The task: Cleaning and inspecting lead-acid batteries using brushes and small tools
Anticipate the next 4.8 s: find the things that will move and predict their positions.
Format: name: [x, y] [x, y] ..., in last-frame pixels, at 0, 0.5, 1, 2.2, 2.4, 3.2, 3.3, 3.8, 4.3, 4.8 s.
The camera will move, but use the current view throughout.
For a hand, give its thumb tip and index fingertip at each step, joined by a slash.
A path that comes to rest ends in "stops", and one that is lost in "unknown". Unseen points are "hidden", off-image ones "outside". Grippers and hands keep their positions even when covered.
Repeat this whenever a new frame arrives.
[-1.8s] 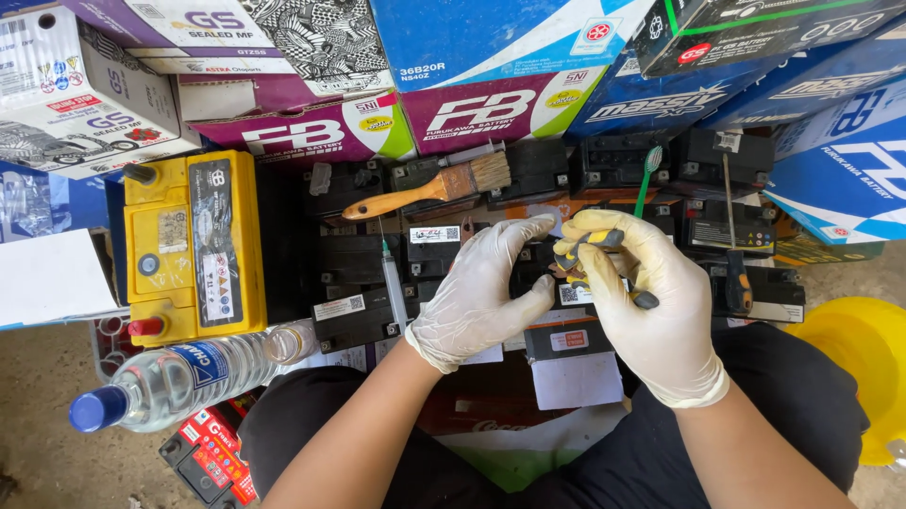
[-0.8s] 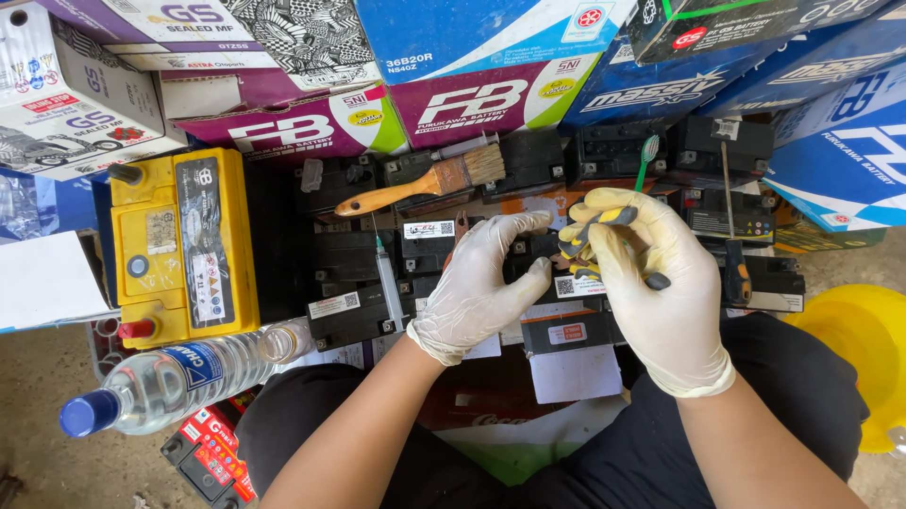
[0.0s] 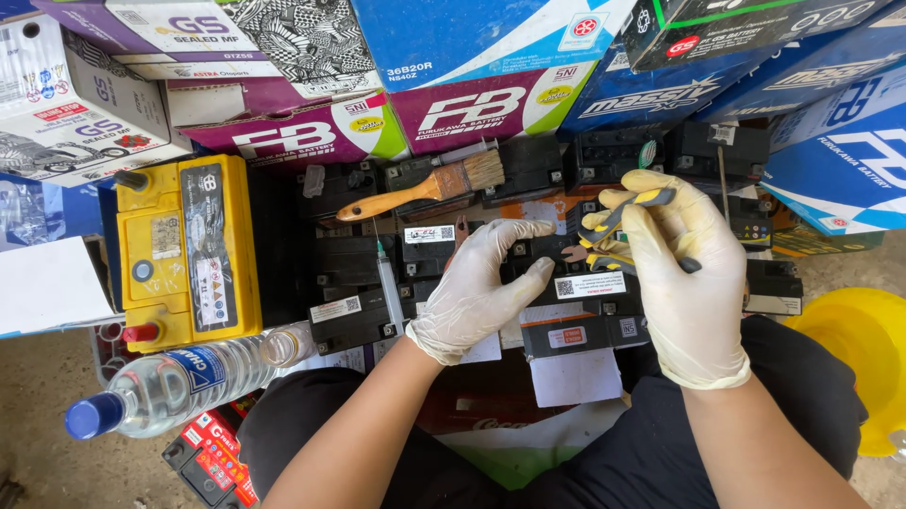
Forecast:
yellow and black handled cutting pliers: [614, 238] [594, 248] [583, 257] [581, 260] [582, 261] [584, 253] [585, 251] [590, 252] [602, 245] [602, 247]
left hand: [544, 264]/[548, 228] [534, 253]/[543, 230] [517, 261]/[535, 224] [516, 264]/[530, 244] [516, 265]/[528, 245] [515, 271]/[533, 263] [516, 275]/[534, 263] [516, 272]/[538, 264] [511, 281]/[552, 269] [515, 286]/[552, 272]
right hand: [630, 210]/[627, 181] [610, 223]/[604, 196] [584, 247]/[584, 217] [577, 255]/[603, 222] [584, 255]/[601, 224] [593, 242]/[595, 214] [595, 236]/[593, 213] [607, 223]/[599, 204] [624, 217]/[614, 193] [620, 221]/[610, 200]

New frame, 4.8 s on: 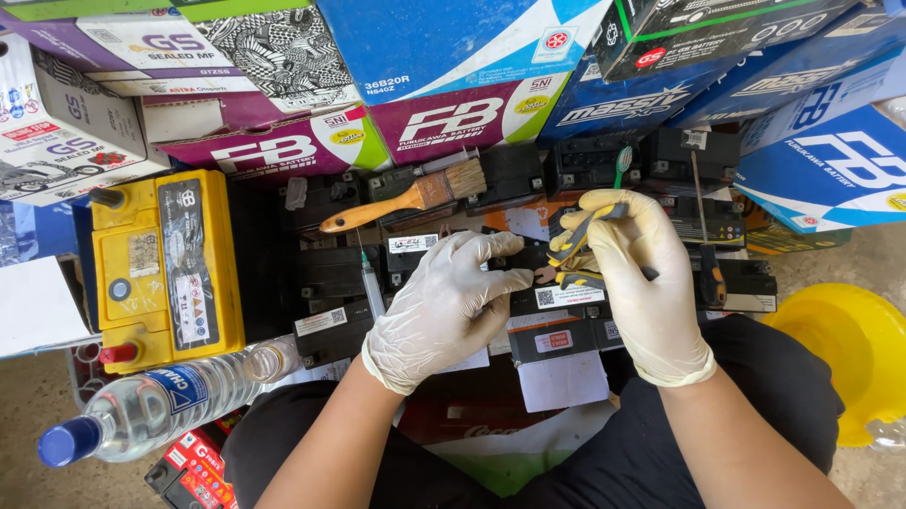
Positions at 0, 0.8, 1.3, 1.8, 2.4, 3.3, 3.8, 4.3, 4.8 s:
yellow and black handled cutting pliers: [580, 252] [584, 250] [582, 250] [580, 252] [568, 258] [566, 263] [571, 260] stops
left hand: [497, 292]/[533, 277] [524, 295]/[531, 282] [524, 291]/[533, 285] [515, 283]/[526, 275] [505, 280]/[518, 271] [502, 283]/[515, 269] [502, 284]/[516, 269] [504, 281]/[512, 267] [516, 288]/[518, 267]
right hand: [597, 226]/[586, 206] [597, 224]/[588, 206] [595, 226]/[586, 207] [589, 229]/[583, 209] [574, 240]/[571, 217] [587, 242]/[584, 220] [594, 236]/[589, 215] [598, 233]/[593, 213] [602, 232]/[596, 212]

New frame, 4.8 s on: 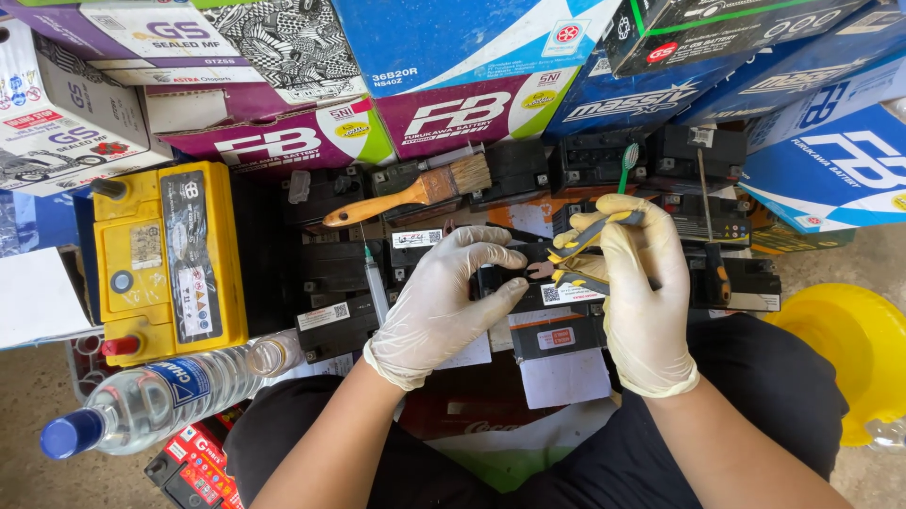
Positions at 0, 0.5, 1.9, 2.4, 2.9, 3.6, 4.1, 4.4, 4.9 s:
yellow and black handled cutting pliers: [582, 256] [581, 256] [586, 257] [588, 258] [587, 259] [588, 257] [648, 246] [665, 232] [562, 236]
rusty red pliers: hidden hidden [450, 272] [450, 272] [450, 272] [461, 270] [460, 246] [449, 193] [503, 184]
left hand: [522, 285]/[524, 264] [526, 286]/[535, 266] [412, 257]/[408, 244] [413, 256]/[410, 245] [403, 256]/[411, 234] [417, 286]/[440, 240] [437, 252]/[446, 218] [436, 206]/[422, 188] [471, 205]/[445, 211]
right hand: [610, 229]/[604, 209] [613, 229]/[606, 209] [617, 230]/[609, 210] [617, 231]/[608, 210] [615, 230]/[607, 210] [621, 230]/[611, 209] [686, 220]/[681, 191] [643, 222]/[721, 132] [515, 237]/[516, 198]

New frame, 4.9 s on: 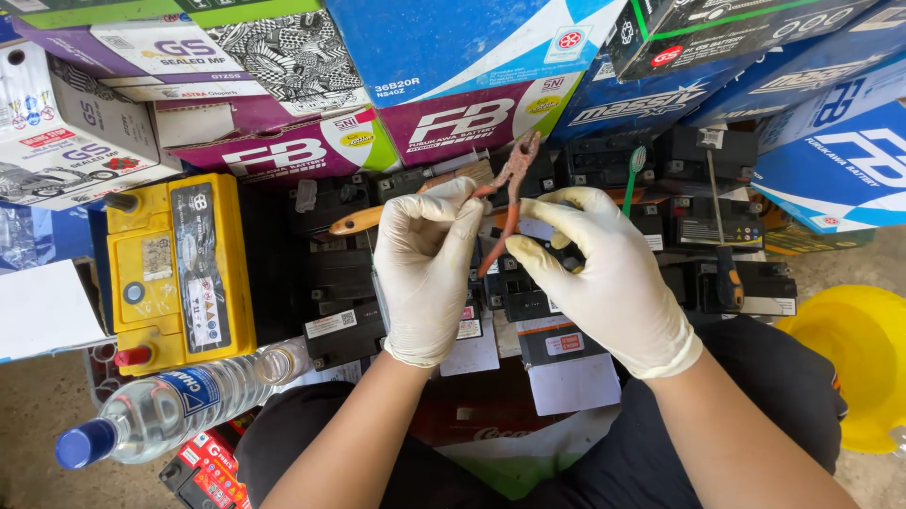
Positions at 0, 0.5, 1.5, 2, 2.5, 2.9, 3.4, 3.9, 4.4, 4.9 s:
yellow and black handled cutting pliers: [566, 243] hidden hidden hidden hidden hidden [640, 190] stops
rusty red pliers: [505, 192] [577, 172] [673, 188] [642, 195] stops
left hand: [474, 213]/[448, 220] [477, 210]/[470, 192] [502, 234]/[506, 220] [482, 230]/[485, 214] [506, 234]/[513, 220] [570, 202]/[529, 228] [579, 217]/[534, 216] [573, 230]/[539, 233] [564, 238]/[539, 245] [526, 249]/[517, 256]
right hand: [519, 244]/[520, 206] [598, 181]/[596, 164] [689, 189]/[693, 193] [659, 208]/[665, 207] [650, 188]/[662, 182] [621, 172]/[624, 163] [613, 169]/[612, 163] stops

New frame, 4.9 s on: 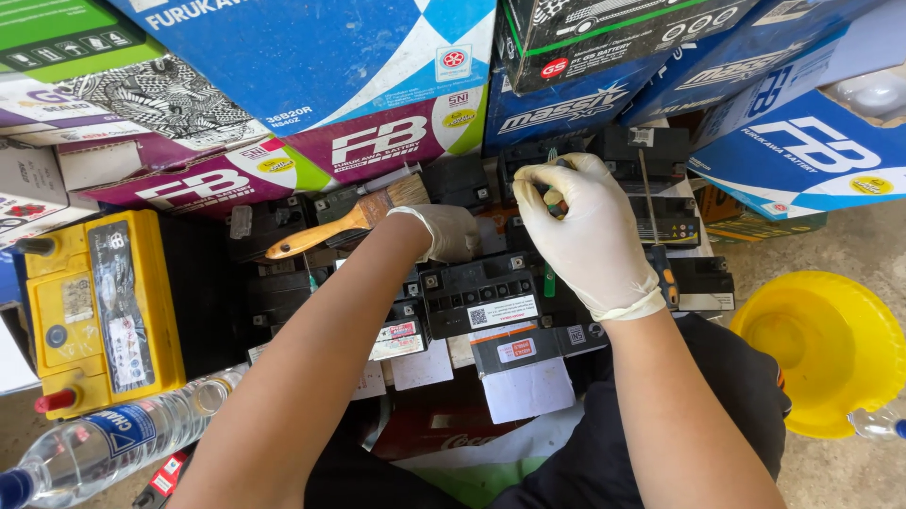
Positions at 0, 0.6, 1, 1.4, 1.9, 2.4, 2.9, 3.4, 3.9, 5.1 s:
yellow and black handled cutting pliers: [553, 198] [549, 197] [575, 205] [589, 186] [529, 251] [491, 278] [501, 293] [509, 274] [497, 297] [509, 286]
black plastic battery cover strip: hidden [410, 245] [407, 258] [401, 257] [369, 268] [301, 291] stops
left hand: [472, 257]/[466, 263] [394, 264]/[415, 235] [387, 278]/[405, 260] [380, 281]/[397, 260] [403, 269]/[418, 231] [470, 345]/[443, 238] [468, 346]/[448, 243] [470, 345]/[446, 243] [451, 323]/[439, 234] [444, 304]/[450, 241]
right hand: [525, 181]/[525, 172] [521, 185]/[520, 173] [547, 178]/[539, 143] [560, 185]/[606, 109] [554, 224]/[557, 174] [490, 281]/[482, 238] [500, 290]/[503, 253] [520, 258]/[528, 220] [496, 294]/[493, 264] [495, 312]/[493, 235]

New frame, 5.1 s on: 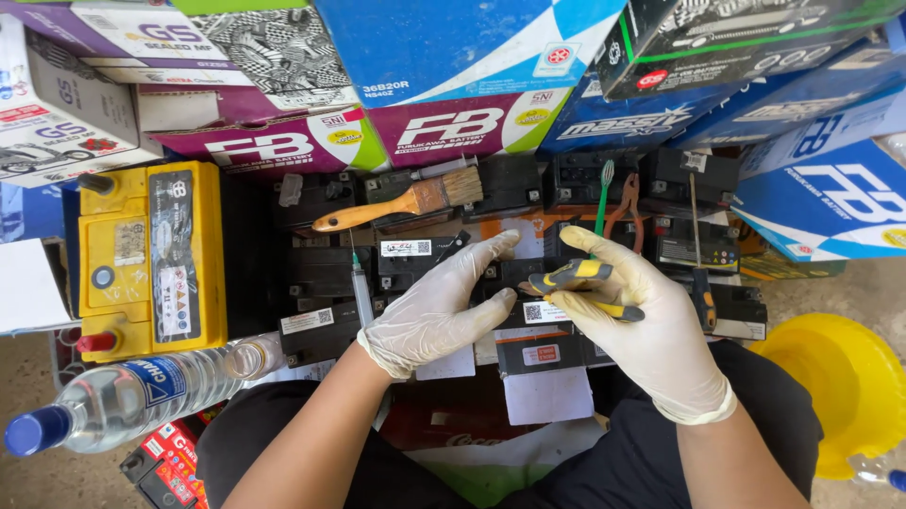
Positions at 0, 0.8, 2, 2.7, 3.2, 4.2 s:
yellow and black handled cutting pliers: [576, 286] [574, 292] [582, 279] [588, 270] [593, 270] [610, 290]
left hand: [508, 296]/[514, 235] [517, 295]/[519, 240] [493, 274]/[497, 266] [412, 263]/[410, 254] [418, 272]/[416, 255] [531, 349]/[527, 241]
right hand: [560, 310]/[565, 234] [560, 318]/[550, 250] [570, 280]/[569, 251] [579, 274]/[580, 244] [582, 275]/[582, 246] [602, 268]/[580, 271]

